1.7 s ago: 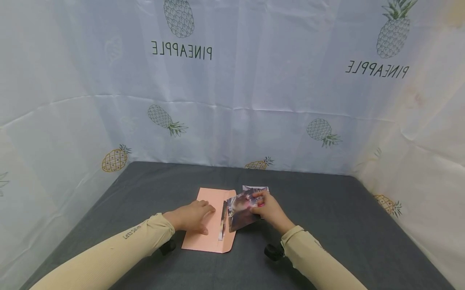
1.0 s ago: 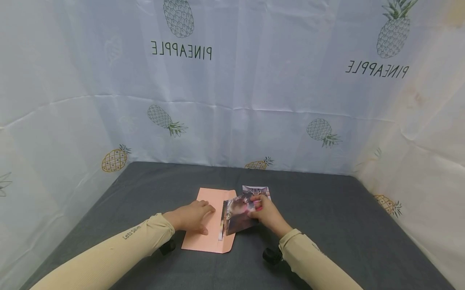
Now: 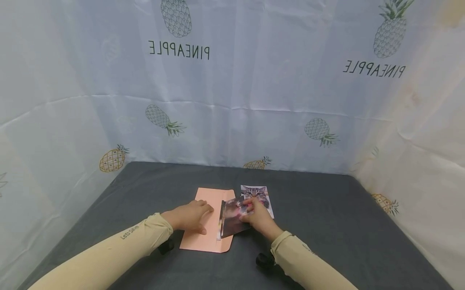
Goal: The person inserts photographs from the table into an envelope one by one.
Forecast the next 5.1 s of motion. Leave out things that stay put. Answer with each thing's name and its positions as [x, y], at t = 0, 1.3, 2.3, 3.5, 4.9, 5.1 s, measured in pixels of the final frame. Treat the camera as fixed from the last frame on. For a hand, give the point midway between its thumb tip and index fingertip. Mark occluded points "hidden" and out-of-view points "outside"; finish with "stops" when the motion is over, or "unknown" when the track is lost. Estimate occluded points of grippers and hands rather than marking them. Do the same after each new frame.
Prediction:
dark glossy photograph: [235, 217] [231, 218] [229, 219] [226, 220] stops
right hand: [241, 214] [237, 214] [233, 218] [230, 218] stops

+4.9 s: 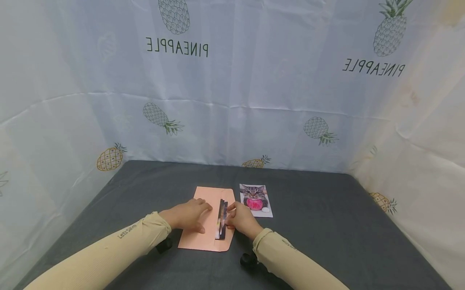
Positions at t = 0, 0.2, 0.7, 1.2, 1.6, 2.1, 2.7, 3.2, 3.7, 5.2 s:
right hand: [225, 219] [225, 220] [224, 220] [224, 220] [224, 220] [224, 220] [229, 209] [256, 191] [268, 193] [266, 207]

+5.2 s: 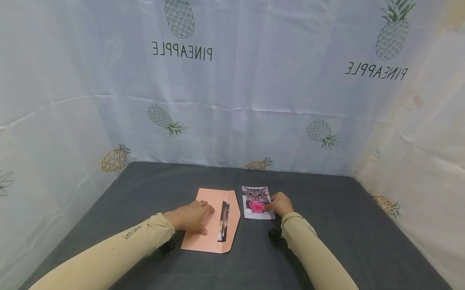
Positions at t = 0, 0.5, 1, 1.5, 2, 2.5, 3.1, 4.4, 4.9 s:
cat photograph with pink rose: [257, 202] [258, 200] [261, 198] [257, 199] [253, 202] [249, 207] [248, 209] [242, 211] [243, 209]
right hand: [269, 209] [270, 205] [275, 199] [270, 197] [265, 201] [261, 204] [258, 206] [252, 209] [253, 206]

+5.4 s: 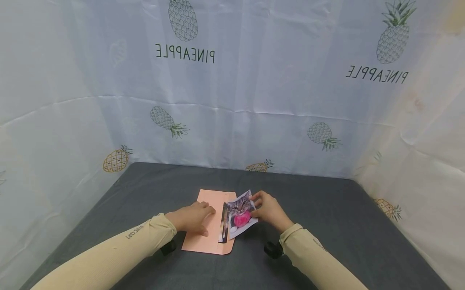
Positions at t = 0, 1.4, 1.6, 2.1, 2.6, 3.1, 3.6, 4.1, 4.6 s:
cat photograph with pink rose: [241, 215] [238, 220] [236, 220] [234, 221] [232, 222] [231, 223] [230, 224] stops
right hand: [251, 210] [247, 214] [246, 215] [241, 218] [236, 219] [233, 222] [232, 222] [229, 223] [227, 224]

